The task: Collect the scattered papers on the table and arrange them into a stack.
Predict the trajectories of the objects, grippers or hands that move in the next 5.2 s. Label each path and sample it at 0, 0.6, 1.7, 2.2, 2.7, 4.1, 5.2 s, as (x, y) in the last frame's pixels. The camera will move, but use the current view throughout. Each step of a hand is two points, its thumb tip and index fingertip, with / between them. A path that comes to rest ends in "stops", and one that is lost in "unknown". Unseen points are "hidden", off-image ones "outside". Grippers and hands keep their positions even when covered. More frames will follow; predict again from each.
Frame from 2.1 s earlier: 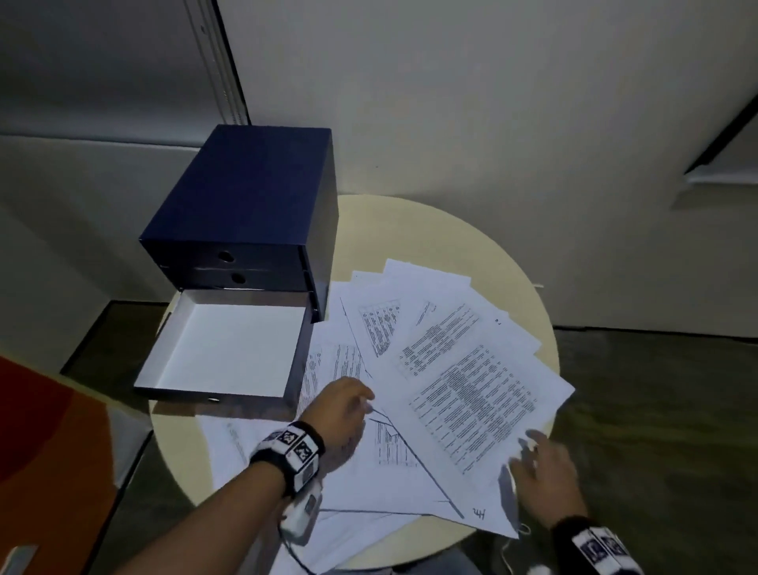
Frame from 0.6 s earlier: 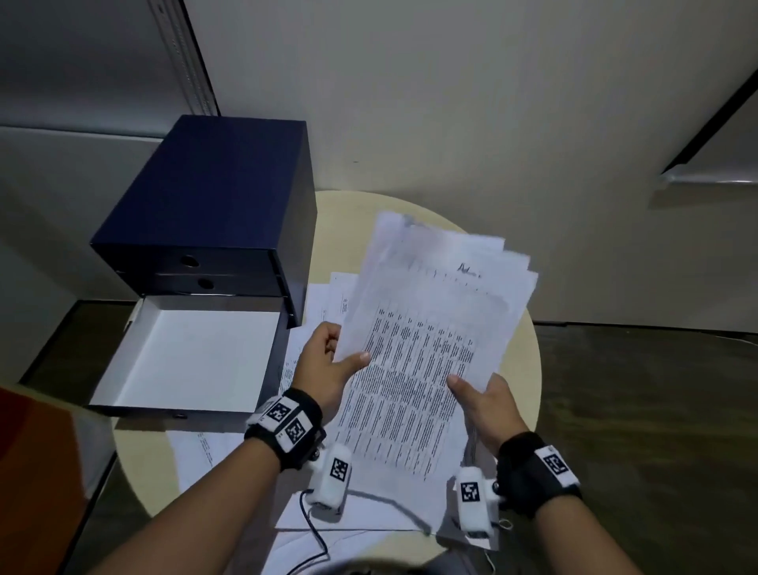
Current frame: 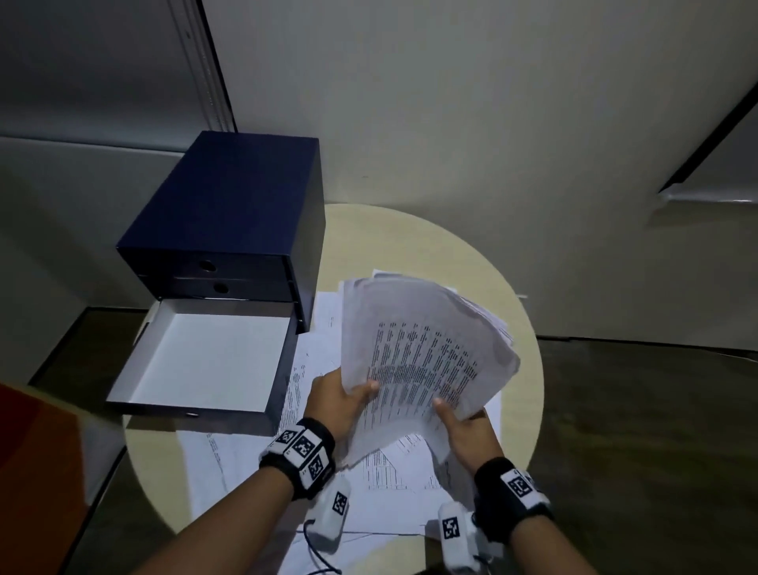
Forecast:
stack of printed white papers: (420, 362) (415, 439) (425, 432) (442, 440) (412, 425) (418, 425) (439, 435)
left hand: (377, 379)/(369, 386) (303, 448)/(284, 425) (331, 447)/(344, 407) (345, 373)/(366, 316) (335, 405)/(339, 402) (282, 443)/(234, 422) (336, 348)/(347, 272)
right hand: (437, 395)/(438, 411) (448, 458)/(454, 467) (443, 456)/(457, 465) (472, 455)/(475, 461) (462, 453)/(477, 441) (454, 457)/(462, 455) (477, 460)/(494, 448)

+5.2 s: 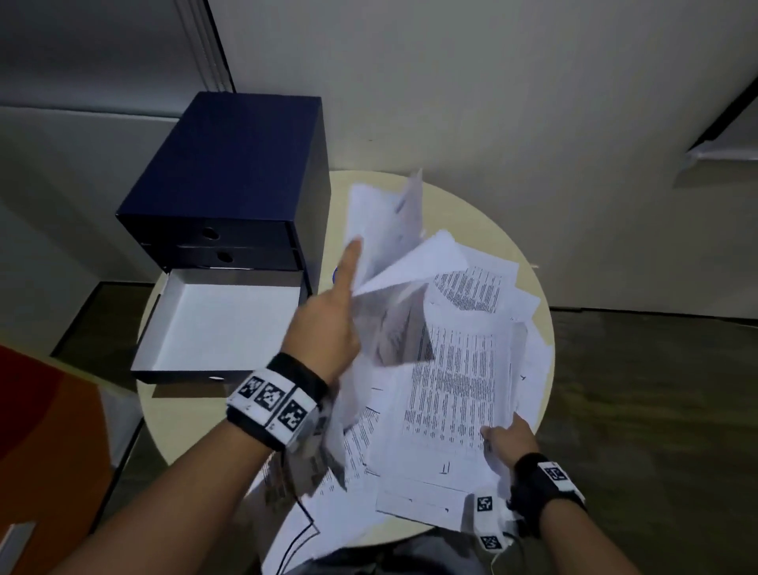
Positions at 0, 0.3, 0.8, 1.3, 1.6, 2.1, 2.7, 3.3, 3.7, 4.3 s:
stack of printed white papers: (448, 403) (448, 403) (427, 410) (425, 409) (438, 378) (440, 309) (411, 374) (381, 425) (366, 417) (377, 412)
left hand: (342, 315)/(351, 235) (295, 237)/(273, 225) (366, 395)/(356, 373) (371, 402)/(353, 378) (368, 388)/(364, 366) (385, 333)/(367, 296) (353, 373)/(355, 363) (336, 421)/(327, 414) (314, 423)/(309, 422) (324, 410)/(311, 413)
right hand: (486, 427)/(502, 415) (489, 432)/(489, 427) (481, 434)/(476, 431) (461, 424)/(475, 409) (484, 407)/(484, 388) (458, 362)/(465, 362) (463, 377)/(460, 353) (423, 429)/(419, 416) (484, 363)/(507, 344) (487, 404)/(495, 415)

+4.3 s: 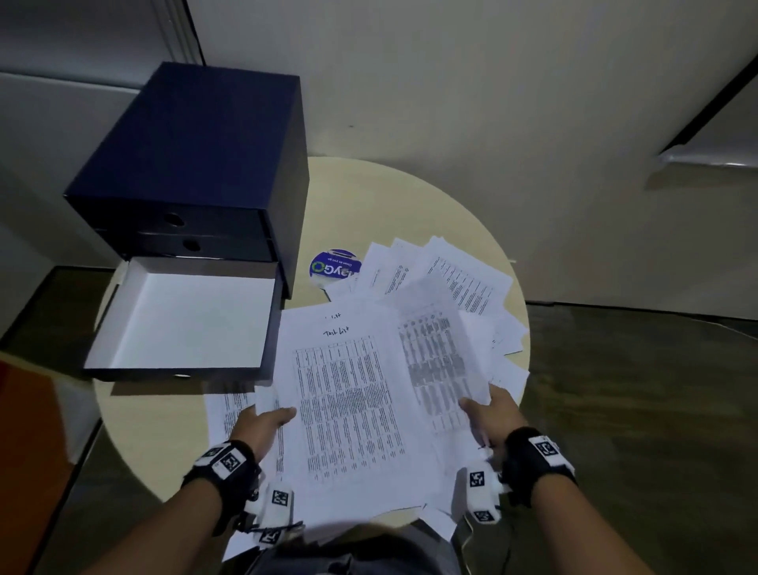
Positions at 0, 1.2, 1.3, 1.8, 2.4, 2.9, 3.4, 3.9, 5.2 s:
stack of printed white papers: (353, 409) (350, 410) (350, 410) (352, 409) (350, 409) (361, 406) (351, 404) (390, 377) (403, 330)
left hand: (298, 407)/(285, 410) (299, 411)/(273, 417) (303, 411)/(271, 416) (299, 415)/(278, 416) (301, 416)/(281, 417) (290, 387)/(280, 399) (304, 400)/(298, 400) (335, 396)/(335, 371) (345, 342)/(341, 314)
right hand: (463, 400)/(471, 411) (442, 366)/(468, 361) (452, 361)/(488, 367) (478, 345)/(499, 349) (543, 255)/(540, 236) (422, 396)/(424, 388) (406, 417)/(422, 391) (430, 417)/(440, 392) (435, 365)/(445, 350)

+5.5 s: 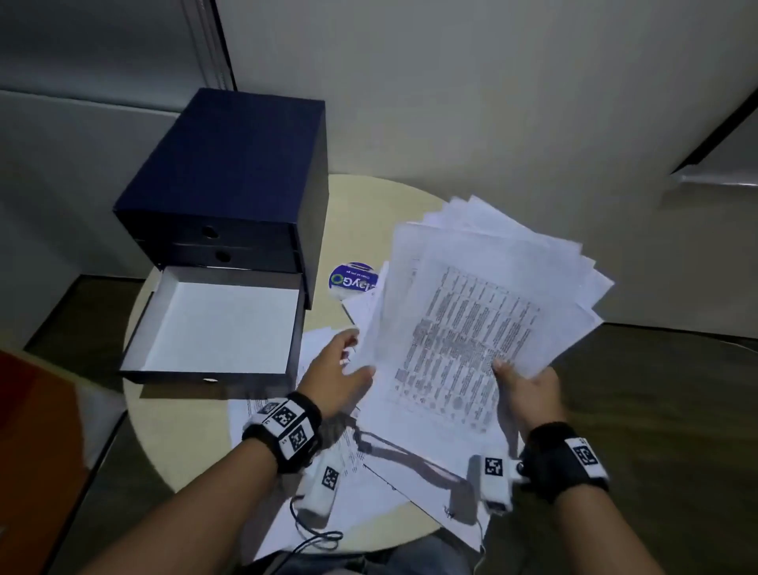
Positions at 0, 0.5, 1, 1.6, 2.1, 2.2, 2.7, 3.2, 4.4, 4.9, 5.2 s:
stack of printed white papers: (464, 338) (444, 419) (444, 418) (441, 433) (404, 419) (410, 421) (392, 399) (366, 415) (361, 430) (357, 415) (357, 421)
left hand: (380, 367)/(365, 337) (282, 414)/(211, 398) (307, 435)/(284, 383) (337, 293)/(338, 265) (357, 393)/(349, 376) (362, 402)/(358, 380) (348, 390)/(347, 381) (318, 406)/(312, 399) (314, 417)/(309, 406) (311, 414)/(305, 407) (316, 411)/(307, 405)
right hand: (497, 360)/(503, 355) (477, 433)/(485, 434) (479, 433)/(486, 437) (481, 441)/(484, 439) (459, 405)/(484, 405) (446, 425)/(462, 399) (438, 408)/(439, 377) (471, 440)/(505, 441) (432, 344)/(453, 343) (502, 269)/(507, 260) (502, 250)/(505, 223)

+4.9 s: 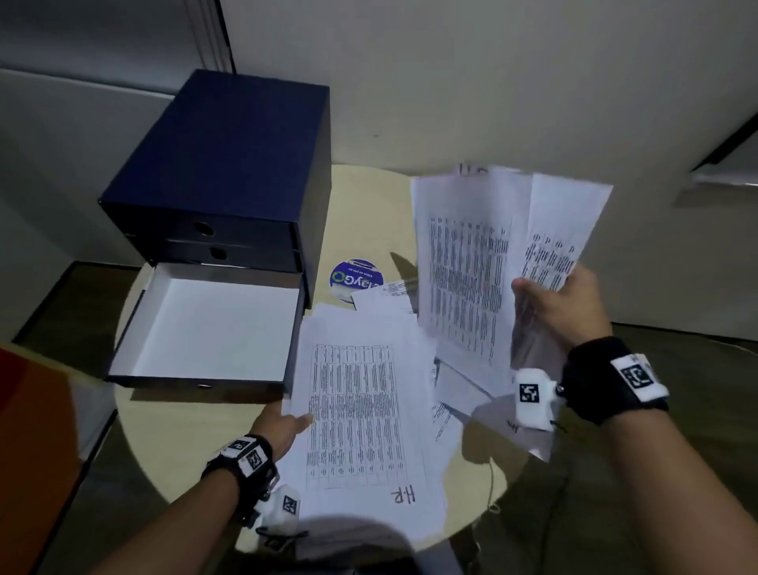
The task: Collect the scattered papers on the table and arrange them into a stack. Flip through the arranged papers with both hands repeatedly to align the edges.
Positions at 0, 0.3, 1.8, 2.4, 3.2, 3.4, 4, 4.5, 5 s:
stack of printed white papers: (358, 421) (357, 428) (371, 423) (367, 437) (384, 426) (386, 428) (389, 435) (387, 430) (430, 346)
left hand: (310, 419)/(303, 411) (315, 417)/(305, 410) (317, 423)/(308, 407) (318, 425)/(303, 410) (309, 441)/(314, 416) (342, 414)/(334, 409) (333, 411)/(329, 411) (346, 415)/(335, 411) (363, 361)/(365, 344)
right hand: (517, 277)/(524, 267) (525, 263)/(530, 233) (458, 350)/(476, 362) (496, 318)/(494, 318) (465, 431)/(450, 408) (451, 427)/(445, 404) (483, 426)/(479, 435) (456, 439)/(460, 445) (471, 382)/(474, 370)

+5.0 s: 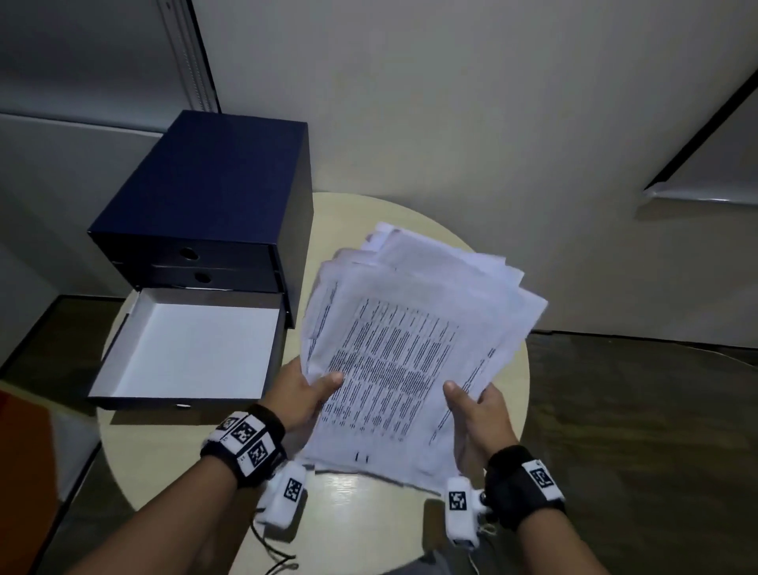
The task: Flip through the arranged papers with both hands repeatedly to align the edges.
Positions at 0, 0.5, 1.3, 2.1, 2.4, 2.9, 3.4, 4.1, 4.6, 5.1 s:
stack of printed white papers: (405, 356) (394, 330) (385, 317) (389, 324) (391, 324) (398, 320) (390, 326) stops
left hand: (341, 372)/(343, 356) (330, 361)/(325, 324) (336, 322)/(321, 304) (339, 329)/(330, 288) (346, 322)/(327, 280) (350, 319)/(327, 278) (323, 261)/(331, 273) (329, 268)/(337, 268) (343, 272)/(340, 266) (335, 270)/(337, 269)
right hand: (445, 388)/(449, 377) (438, 378)/(444, 358) (433, 347)/(444, 325) (433, 345)/(453, 307) (439, 343)/(460, 313) (440, 339)/(461, 317) (451, 313)/(462, 297) (440, 310)/(453, 303) (456, 287)/(458, 298) (473, 289)/(461, 298)

